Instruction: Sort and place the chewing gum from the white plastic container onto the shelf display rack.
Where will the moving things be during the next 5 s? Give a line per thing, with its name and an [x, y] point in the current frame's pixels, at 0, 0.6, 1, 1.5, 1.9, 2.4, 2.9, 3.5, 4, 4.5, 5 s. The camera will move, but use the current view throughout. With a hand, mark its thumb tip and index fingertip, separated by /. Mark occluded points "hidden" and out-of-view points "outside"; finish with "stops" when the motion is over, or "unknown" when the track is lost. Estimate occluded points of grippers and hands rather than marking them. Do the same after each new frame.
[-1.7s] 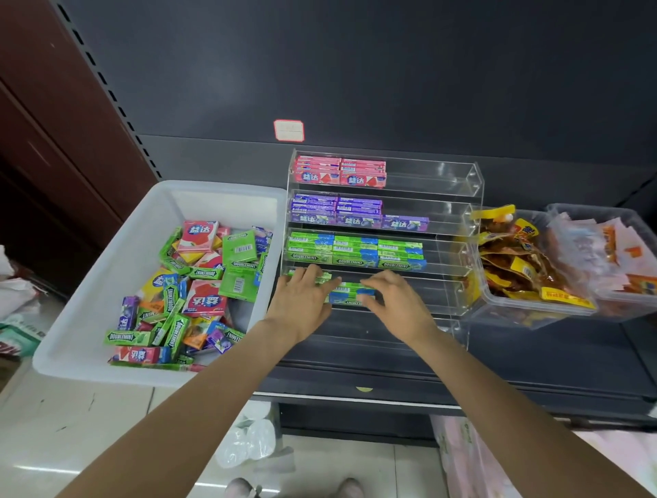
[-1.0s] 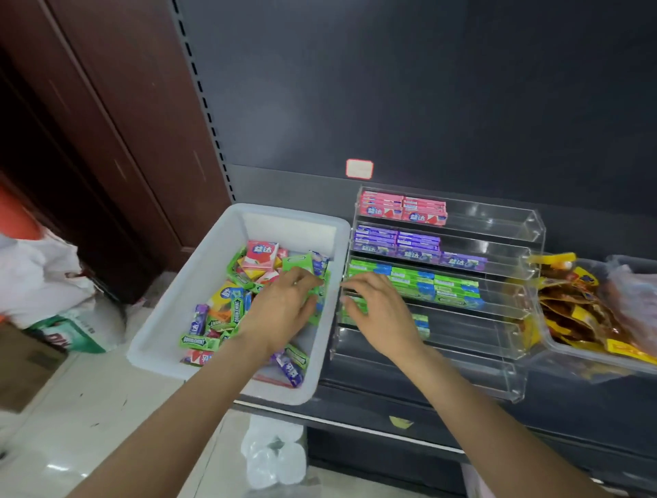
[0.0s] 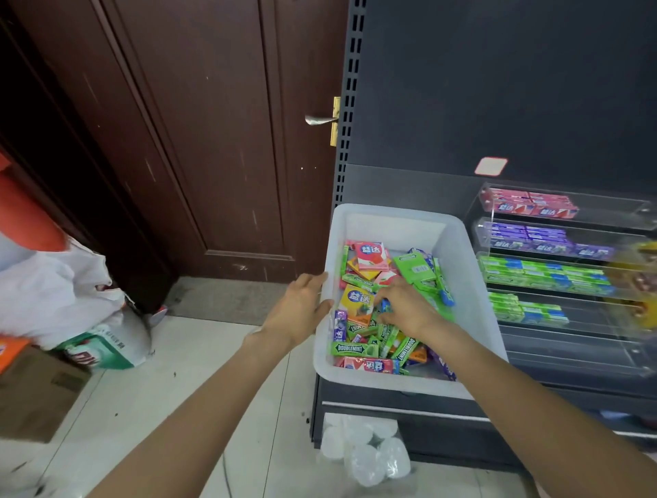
green and blue gum stick: [382, 308] [344, 277] [306, 282] [425, 244] [566, 219] [576, 215] [581, 220] [579, 238] [593, 296] [581, 304] [562, 306]
purple gum stick: [340, 325] [340, 325] [342, 326] [449, 273] [610, 231] [597, 241] [585, 246] [589, 245] stops
left hand: [330, 296]/[325, 268] [339, 285]/[340, 279] [303, 289]/[304, 286] [420, 252]/[421, 247] [560, 219]/[554, 216] [573, 219]/[565, 212] [582, 222]/[572, 214] [586, 237]/[575, 232] [565, 300]/[558, 291] [551, 332]/[555, 303] [544, 320]/[543, 294]
right hand: [376, 317]/[373, 302] [349, 274]/[349, 260] [339, 324]/[341, 308] [457, 274]/[455, 265] [620, 236]/[625, 227] [610, 245]/[610, 240] [597, 241]/[581, 241] [612, 236]/[597, 220] [612, 302]/[606, 295] [602, 308]/[595, 302] [587, 311]/[583, 300]

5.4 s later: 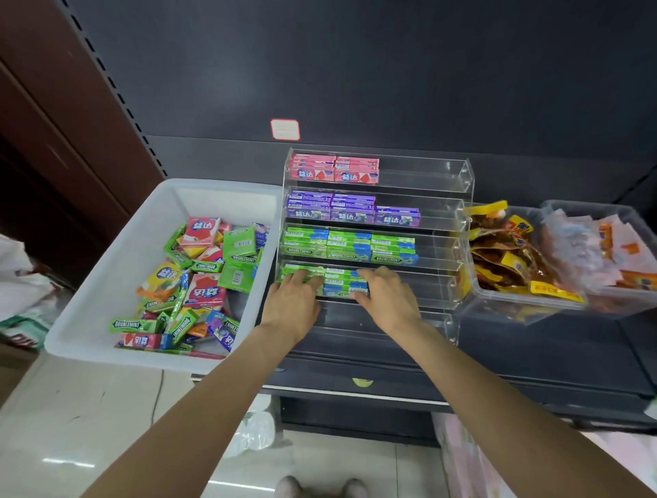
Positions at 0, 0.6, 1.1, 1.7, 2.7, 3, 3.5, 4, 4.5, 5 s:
green and blue gum stick: [181, 297] [182, 294] [184, 291] [158, 252] [392, 247] [394, 282] [385, 295] stops
left hand: [312, 295]/[321, 268] [169, 267]/[171, 250] [104, 271]/[109, 246] [112, 249]/[127, 225] [346, 252]/[354, 240] [338, 287]/[355, 270] [335, 293]/[355, 272] [269, 257]/[277, 238] [102, 260]/[99, 227] [115, 251]/[120, 221]
right hand: [353, 288]/[359, 264] [230, 260]/[232, 249] [168, 282]/[185, 266] [164, 245]/[168, 234] [406, 252]/[408, 239] [408, 287]/[409, 276] [388, 294]/[382, 285] [316, 263]/[308, 251] [187, 265]/[193, 249] [195, 265]/[199, 261]

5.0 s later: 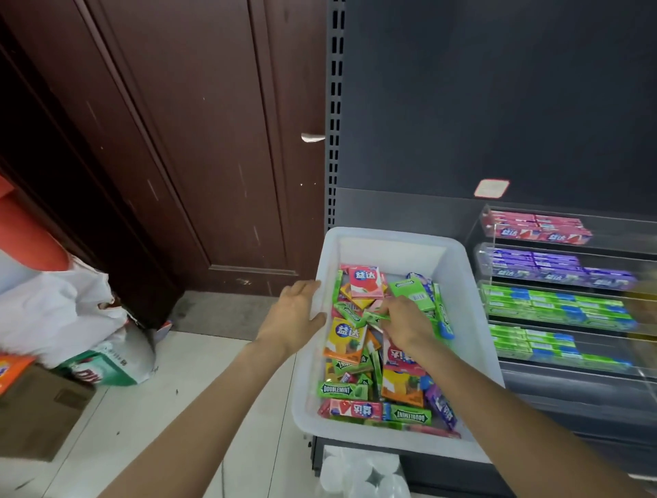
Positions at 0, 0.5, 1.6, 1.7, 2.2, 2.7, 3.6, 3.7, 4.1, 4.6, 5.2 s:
green Doublemint gum stick: [376, 319] [409, 307] [630, 325] [640, 334] [606, 352] [595, 353] [621, 356] [621, 356] hidden hidden hidden
green Doublemint gum stick: [349, 313] hidden [561, 307] [576, 313] [584, 322] [594, 325] outside outside [618, 351] [621, 351] outside
left hand: [323, 308]/[318, 275] [342, 303]/[360, 299] [560, 310]/[555, 298] [572, 315]/[569, 303] [572, 323]/[574, 309] [576, 326]/[577, 313] [597, 357]/[590, 331] [594, 370]/[590, 341] [579, 371]/[590, 345] [577, 365]/[580, 337] [457, 326]/[450, 309]
right hand: [382, 321]/[381, 315] [412, 306]/[412, 300] [625, 328]/[628, 300] [635, 332]/outside [622, 356]/[602, 346] [604, 348]/[584, 337] outside/[647, 325] [655, 350]/[635, 326] [621, 354]/[594, 334] [613, 352]/[593, 336] [520, 319]/[501, 310]

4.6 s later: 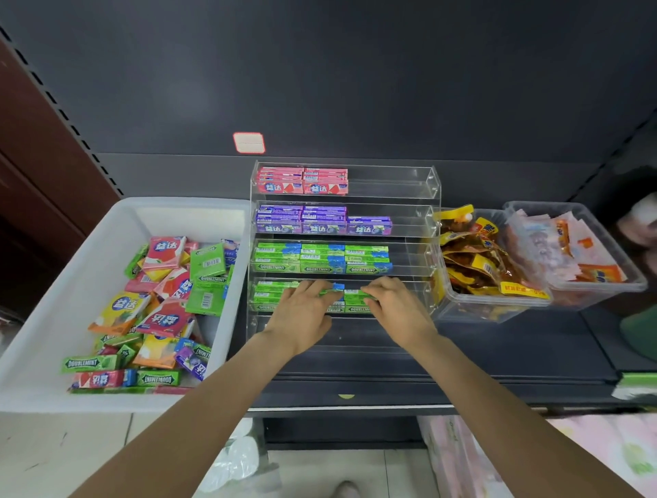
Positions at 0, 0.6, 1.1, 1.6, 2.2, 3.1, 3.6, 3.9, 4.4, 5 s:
green Doublemint gum stick: [90, 362] [90, 362] [90, 362] [90, 348] [201, 304] [322, 241] [390, 249] [390, 280] [386, 284] [378, 287]
purple gum stick: [192, 359] [192, 359] hidden hidden [168, 366] [280, 259] [350, 241] [344, 252] [353, 286] [354, 297]
left hand: [330, 311]/[342, 284] [160, 284]/[170, 268] [22, 337]/[44, 309] [24, 332]/[33, 304] [174, 365]/[194, 332] [285, 228]/[282, 222] [342, 233]/[338, 224] [340, 246]/[341, 247] [349, 285]/[345, 281] [349, 296]/[347, 293]
right hand: [366, 295]/[361, 282] [234, 271]/[230, 265] [77, 348]/[87, 334] [88, 347]/[95, 338] [203, 313]/[208, 306] [320, 247]/[325, 240] [401, 255]/[393, 240] [405, 282]/[391, 271] [405, 286]/[391, 274] [397, 290]/[389, 273]

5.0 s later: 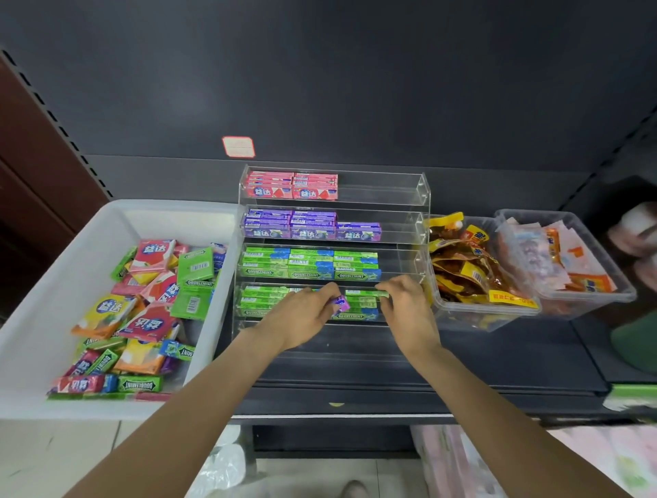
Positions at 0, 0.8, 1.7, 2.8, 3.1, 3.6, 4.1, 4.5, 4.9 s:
purple gum stick: [341, 304] [344, 270] [360, 222] stops
yellow and orange gum pack: [105, 315] [105, 315] [105, 315] [105, 315] [105, 315] [105, 315] [93, 294] [91, 297] [67, 292]
left hand: [336, 302]/[334, 299] [358, 258]/[348, 244] [340, 235]/[343, 216] [223, 239]/[228, 229] [59, 288]/[63, 266] [33, 317]/[34, 277] [28, 304]/[35, 274] [82, 283]/[89, 286] [47, 298]/[49, 268]
right hand: [385, 297]/[378, 280] [354, 263]/[352, 243] [385, 218]/[380, 214] [275, 230]/[267, 228] [147, 279]/[145, 269] [77, 340]/[96, 299] [89, 287]/[99, 286] [76, 302]/[74, 288] [134, 339]/[121, 305]

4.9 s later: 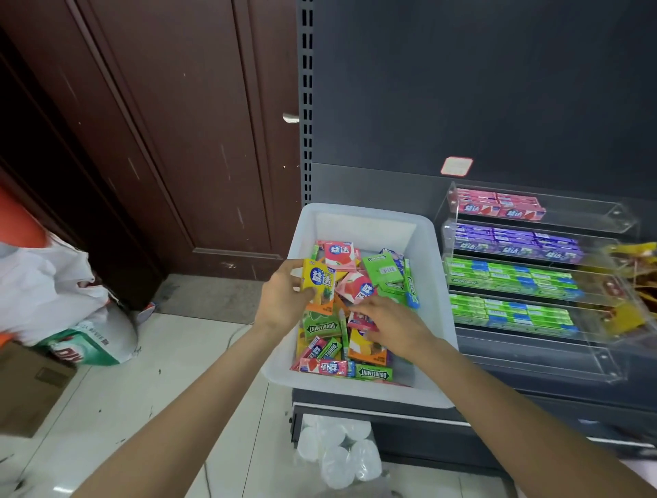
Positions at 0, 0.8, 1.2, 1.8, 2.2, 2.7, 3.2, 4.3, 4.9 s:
yellow and orange gum pack: [318, 284] [318, 295] [317, 295] [324, 266] [414, 221] [595, 190] [591, 188] [599, 201] [605, 203]
yellow and orange gum pack: [368, 347] [365, 347] [366, 343] [368, 284] [465, 235] [647, 202] [617, 199] [627, 198] [622, 183]
left hand: [314, 288]/[307, 262] [312, 298]/[305, 273] [310, 297]/[305, 272] [315, 268]/[310, 241] [409, 223]/[414, 195] [596, 185]/[608, 165] [598, 179]/[598, 163] [604, 190]/[593, 172] [606, 187]/[596, 181]
right hand: [364, 331]/[345, 300] [354, 347]/[345, 321] [379, 354]/[344, 322] [371, 267]/[382, 272] [478, 254]/[473, 221] outside [626, 188]/[612, 177] [637, 193]/[637, 178] [634, 195]/[639, 180]

